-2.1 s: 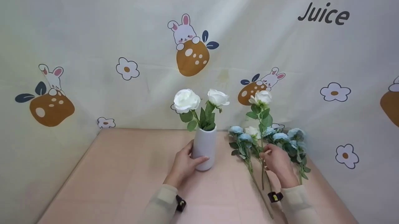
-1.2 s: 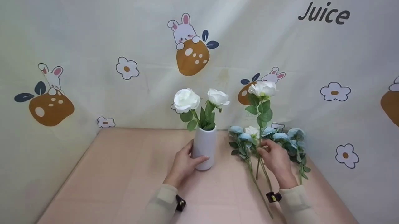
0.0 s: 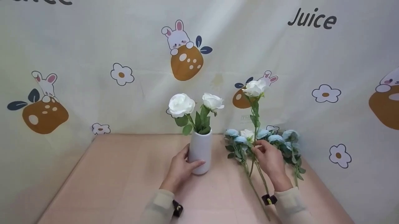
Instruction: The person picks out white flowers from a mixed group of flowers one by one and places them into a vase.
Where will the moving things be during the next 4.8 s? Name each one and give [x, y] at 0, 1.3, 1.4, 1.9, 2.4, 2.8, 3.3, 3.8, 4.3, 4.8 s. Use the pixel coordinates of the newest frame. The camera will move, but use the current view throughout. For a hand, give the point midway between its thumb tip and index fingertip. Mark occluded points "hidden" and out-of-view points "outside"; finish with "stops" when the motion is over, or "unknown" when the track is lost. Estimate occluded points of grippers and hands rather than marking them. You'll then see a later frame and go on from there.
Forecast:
white rose with leafy stem: [256, 117] [251, 108] [251, 103] [248, 80] [252, 77] [243, 81] [220, 90] [213, 98] [212, 105] [198, 111]
right hand: [251, 148] [241, 138] [240, 134] [231, 116] [222, 109] [215, 111] [207, 119] [204, 127] stops

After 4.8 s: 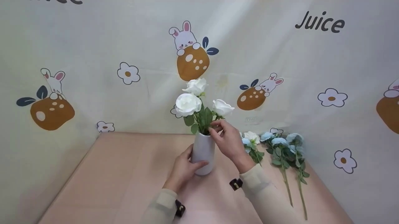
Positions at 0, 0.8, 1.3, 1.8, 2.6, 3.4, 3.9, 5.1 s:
right hand: [207, 129] [217, 134] [226, 144] [234, 153] [243, 158] [258, 168] [264, 175] [263, 176]

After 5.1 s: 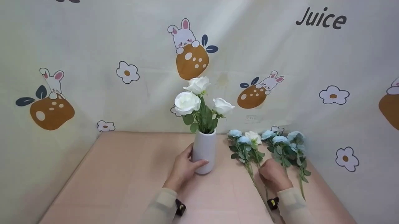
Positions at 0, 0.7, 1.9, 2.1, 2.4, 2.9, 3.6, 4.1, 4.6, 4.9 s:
white rose with leafy stem: [257, 155] [258, 151] [256, 138] [256, 137] [257, 134] [257, 131] [255, 130] [257, 128] [257, 126] [257, 124]
right hand: [264, 175] [264, 172] [258, 160] [258, 159] [258, 157] [257, 155] [256, 154] [255, 152] [254, 148] [253, 147]

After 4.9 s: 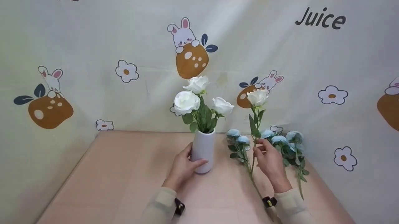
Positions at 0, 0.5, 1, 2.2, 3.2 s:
white rose with leafy stem: [256, 124] [255, 122] [254, 113] [248, 85] [215, 101]
right hand: [252, 146] [250, 144] [247, 136] [228, 109] [209, 121]

